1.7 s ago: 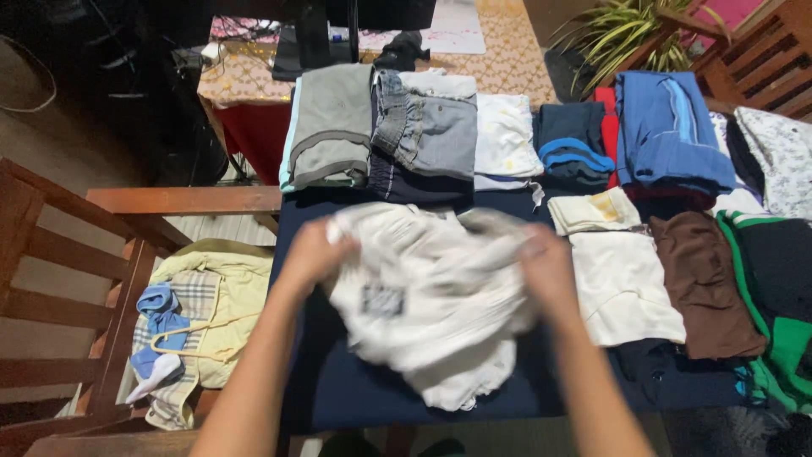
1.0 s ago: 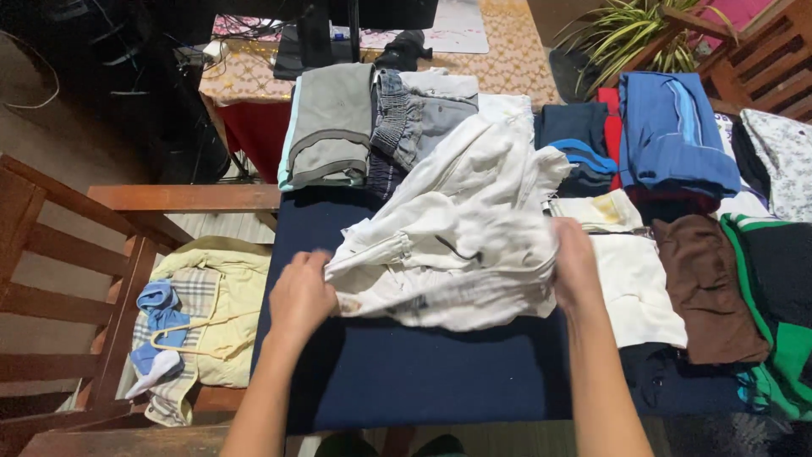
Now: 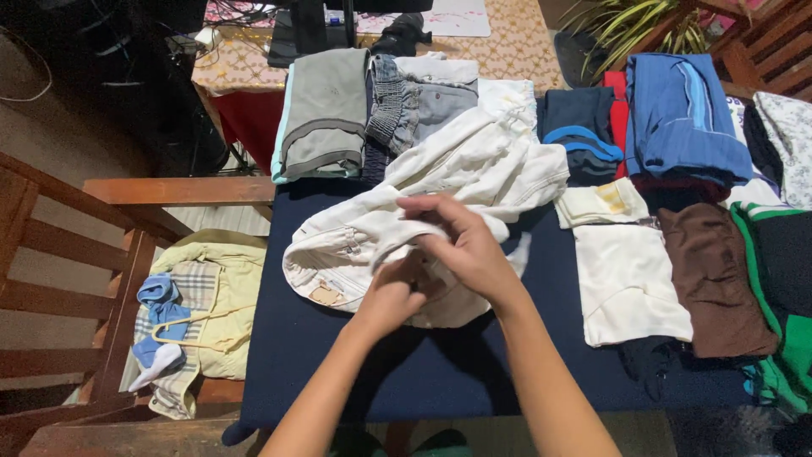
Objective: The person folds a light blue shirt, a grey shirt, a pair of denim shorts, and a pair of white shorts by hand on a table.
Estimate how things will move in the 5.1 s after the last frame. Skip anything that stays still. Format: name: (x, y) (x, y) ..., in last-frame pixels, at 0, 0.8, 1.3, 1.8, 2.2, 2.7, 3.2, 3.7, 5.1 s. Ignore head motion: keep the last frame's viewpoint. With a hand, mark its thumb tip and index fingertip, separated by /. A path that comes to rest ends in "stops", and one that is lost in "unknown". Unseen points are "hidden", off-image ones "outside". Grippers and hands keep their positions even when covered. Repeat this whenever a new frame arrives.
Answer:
white shorts: (431, 222) (436, 232) (435, 230) (429, 223) (431, 224) (475, 229) (478, 215) (424, 212) (465, 245)
left hand: (429, 293)/(419, 255) (332, 256)/(306, 246) (342, 231)/(355, 237) (306, 202)/(318, 190) (308, 219)/(325, 190) (413, 278)/(389, 266) (334, 199)/(317, 197) (295, 113)/(301, 109) (342, 252)/(339, 220)
right hand: (424, 240)/(406, 214) (422, 282)/(401, 266) (499, 293)/(482, 259) (478, 250)/(489, 229) (495, 244)/(506, 186) (548, 182)/(559, 164) (669, 116)/(656, 120) (573, 179)/(579, 160) (603, 215)/(602, 218)

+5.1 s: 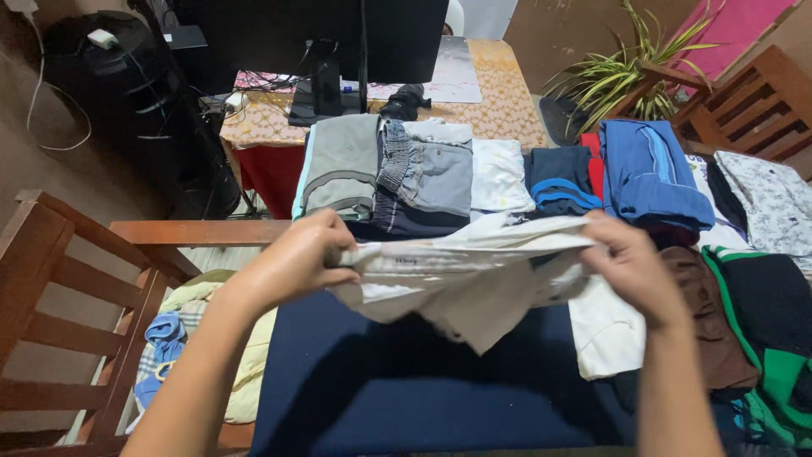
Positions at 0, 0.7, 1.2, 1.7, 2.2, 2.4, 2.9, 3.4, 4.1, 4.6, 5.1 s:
white shorts: (463, 279) (417, 293) (481, 192) (463, 318) (452, 328) (452, 331) (475, 338) (485, 298) (475, 296) (478, 294) (527, 256)
left hand: (355, 284)/(353, 256) (331, 211)/(333, 202) (290, 154)/(284, 149) (323, 239)/(293, 228) (387, 278)/(368, 263) (408, 281)/(390, 286) (426, 339)/(417, 337) (403, 364)/(436, 341) (476, 354)/(476, 340) (488, 354)/(491, 342) (454, 295)/(458, 275)
right hand: (583, 253)/(583, 256) (522, 302)/(518, 292) (709, 170)/(697, 154) (598, 253)/(587, 252) (502, 345)/(499, 342) (500, 351)/(500, 353) (552, 254)/(544, 243) (596, 222)/(587, 210) (547, 243)/(540, 236) (535, 281)/(522, 283) (657, 178)/(639, 173)

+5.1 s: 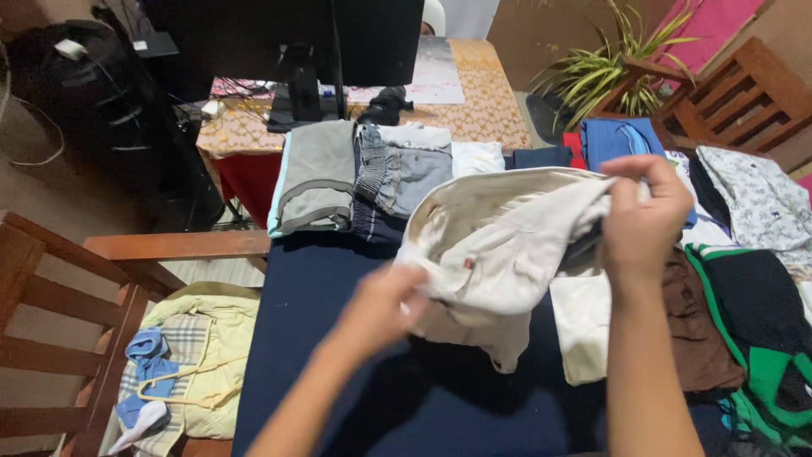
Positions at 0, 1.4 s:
white shorts: (495, 260) (430, 312)
left hand: (423, 301)/(427, 280) (414, 261)/(422, 243)
right hand: (621, 181)/(603, 177) (448, 256)/(452, 251)

